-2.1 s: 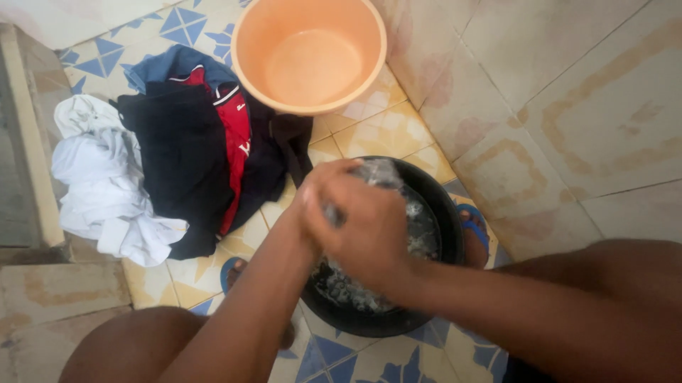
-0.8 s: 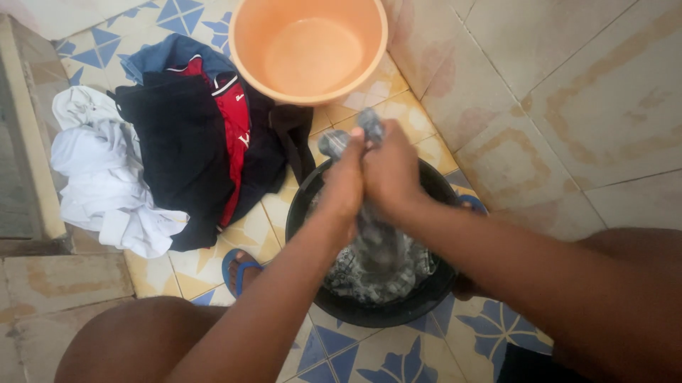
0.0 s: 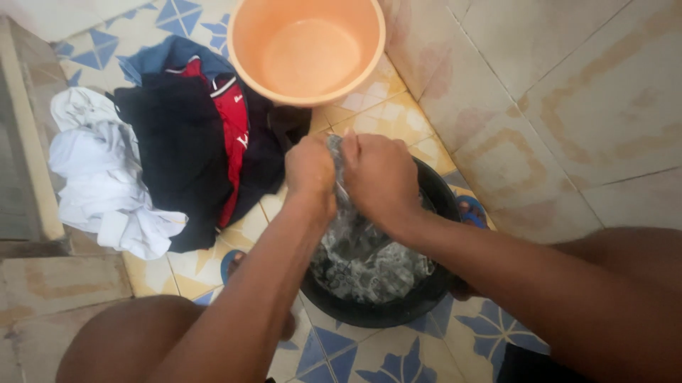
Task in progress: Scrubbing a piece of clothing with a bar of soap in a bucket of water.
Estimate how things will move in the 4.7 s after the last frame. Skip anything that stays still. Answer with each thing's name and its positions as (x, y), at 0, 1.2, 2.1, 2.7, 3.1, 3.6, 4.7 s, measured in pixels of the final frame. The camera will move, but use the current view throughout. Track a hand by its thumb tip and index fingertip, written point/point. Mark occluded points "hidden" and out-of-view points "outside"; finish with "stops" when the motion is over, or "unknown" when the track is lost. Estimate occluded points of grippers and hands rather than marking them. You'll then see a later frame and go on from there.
grey plaid garment: (345, 207) (330, 185) (365, 151) (365, 164) (344, 142) (337, 149) (357, 140)
left hand: (324, 143)/(333, 149) (320, 126)/(335, 131) (345, 162)/(331, 142) (343, 129)/(353, 136) (332, 130)/(370, 157) (314, 137)/(335, 128) (332, 102)/(352, 106)
right hand: (341, 130)/(348, 156) (343, 118)/(350, 140) (366, 90)/(378, 116) (342, 123)/(339, 131) (343, 128)/(352, 112) (338, 118)/(353, 127) (375, 58)/(351, 89)

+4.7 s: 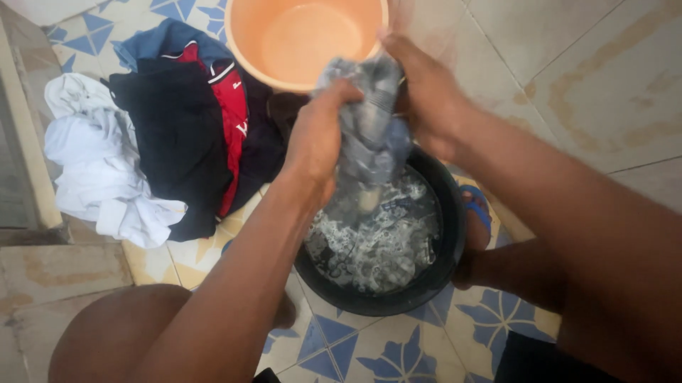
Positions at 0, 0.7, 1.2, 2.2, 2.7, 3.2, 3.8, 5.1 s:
grey plaid garment: (368, 128) (353, 127) (327, 121) (347, 203) (359, 194) (357, 204) (370, 204) (363, 154)
cream soap bar: (369, 199) (369, 199) (371, 191) (373, 185) (375, 191) (375, 186) (394, 192) (399, 149)
left hand: (344, 87)/(364, 92) (327, 81)/(349, 74) (320, 101)/(348, 108) (313, 167)/(326, 188) (371, 202)/(346, 190) (355, 205)/(354, 207) (353, 174)/(355, 200) (359, 149)/(385, 155)
right hand: (389, 41)/(362, 74) (367, 65)/(371, 80) (345, 84)/(349, 118) (384, 194)/(386, 196) (369, 194)/(386, 186) (373, 176)/(367, 177) (385, 168)/(383, 159) (382, 150)/(389, 127)

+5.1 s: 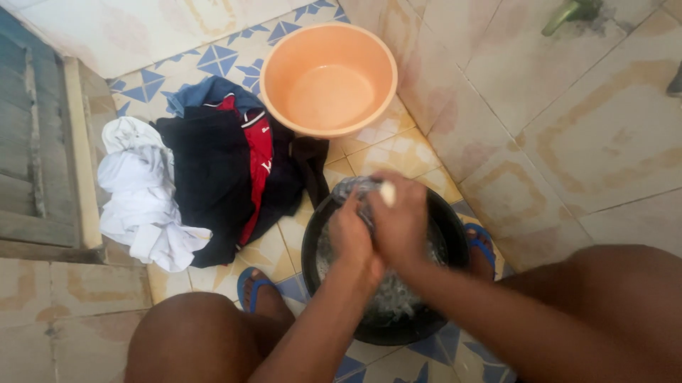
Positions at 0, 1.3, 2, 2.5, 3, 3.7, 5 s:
grey plaid garment: (357, 197) (375, 216) (396, 194) (374, 245) (381, 206) (379, 216) (361, 240)
cream soap bar: (387, 194) (402, 199) (362, 235) (392, 197) (412, 191) (405, 180) (380, 195)
left hand: (354, 193)/(375, 198) (362, 205)/(367, 186) (371, 211)/(375, 195) (356, 184)/(375, 189) (365, 163)/(379, 198) (369, 189)/(384, 176) (350, 179)/(375, 191)
right hand: (372, 194)/(378, 176) (376, 185)/(386, 192) (335, 252)/(347, 219) (368, 193)/(384, 184) (390, 168)/(382, 164) (390, 180)/(394, 174) (360, 206)/(377, 180)

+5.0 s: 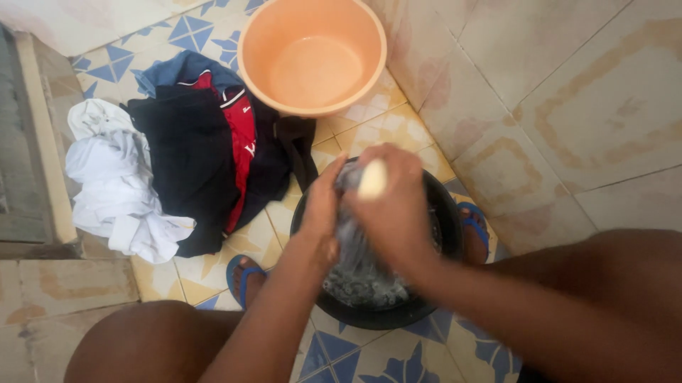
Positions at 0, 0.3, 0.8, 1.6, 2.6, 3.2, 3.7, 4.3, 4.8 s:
grey plaid garment: (352, 229) (349, 271) (372, 230) (375, 238) (360, 246) (377, 222) (359, 255) (395, 277) (395, 277)
cream soap bar: (372, 180) (358, 189) (385, 154) (384, 165) (371, 178) (367, 188) (363, 196) (378, 196) (385, 196)
left hand: (338, 161)/(366, 174) (348, 171)/(358, 170) (362, 178)/(380, 179) (356, 185)/(376, 181) (353, 171)/(375, 181) (362, 168)/(378, 173) (347, 174)/(364, 175) (367, 185)/(386, 187) (361, 226)/(374, 235)
right hand: (350, 192)/(368, 163) (336, 198)/(348, 170) (361, 158)/(367, 155) (363, 172)/(383, 158) (352, 186)/(365, 158) (377, 146)/(373, 151) (345, 184)/(351, 180) (376, 172)/(370, 168) (381, 205)/(385, 183)

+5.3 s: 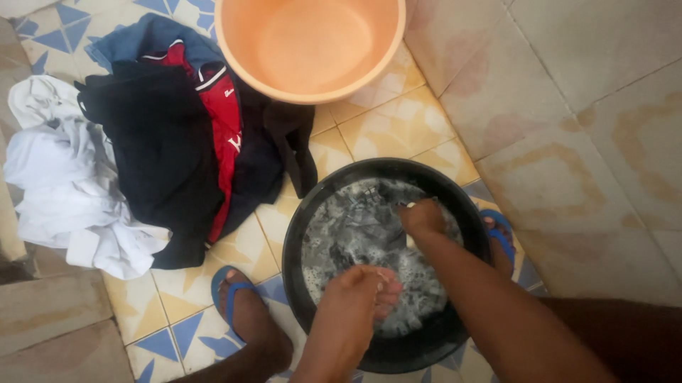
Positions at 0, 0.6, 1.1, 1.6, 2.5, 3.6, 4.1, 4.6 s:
grey plaid garment: (373, 229) (377, 343) (428, 357) outside hidden outside outside outside
cream soap bar: (410, 229) outside (416, 243) (399, 304) (462, 219) (411, 240) (432, 220) (375, 345)
left hand: (374, 280)/(392, 282) (353, 239)/(365, 243) (374, 235)/(387, 258) (363, 222)/(399, 235) (359, 203)/(391, 218) (364, 222)/(377, 221) (362, 239)/(368, 234) (360, 210)/(387, 221)
right hand: (405, 212)/(412, 213) (365, 309)/(377, 285) (405, 233)/(394, 243) (370, 287)/(391, 242) (413, 222)/(409, 184) (382, 222)/(412, 229) (391, 206)/(396, 202) (365, 302)/(378, 248)

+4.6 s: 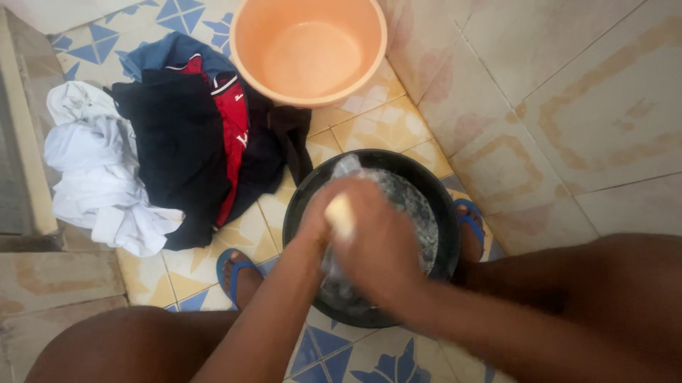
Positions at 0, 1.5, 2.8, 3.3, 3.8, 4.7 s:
grey plaid garment: (339, 250) (342, 223) (349, 245) (341, 236) (331, 224) (352, 132)
cream soap bar: (340, 215) (377, 207) (302, 173) (258, 168) (240, 151) (240, 151)
left hand: (340, 174)/(361, 183) (319, 203)/(324, 224) (326, 232)/(326, 255) unknown
right hand: (341, 223)/(348, 183) (370, 194)/(371, 198) (300, 164)/(299, 170) (259, 170)/(261, 170) (280, 160)/(281, 162) (363, 114)/(360, 116)

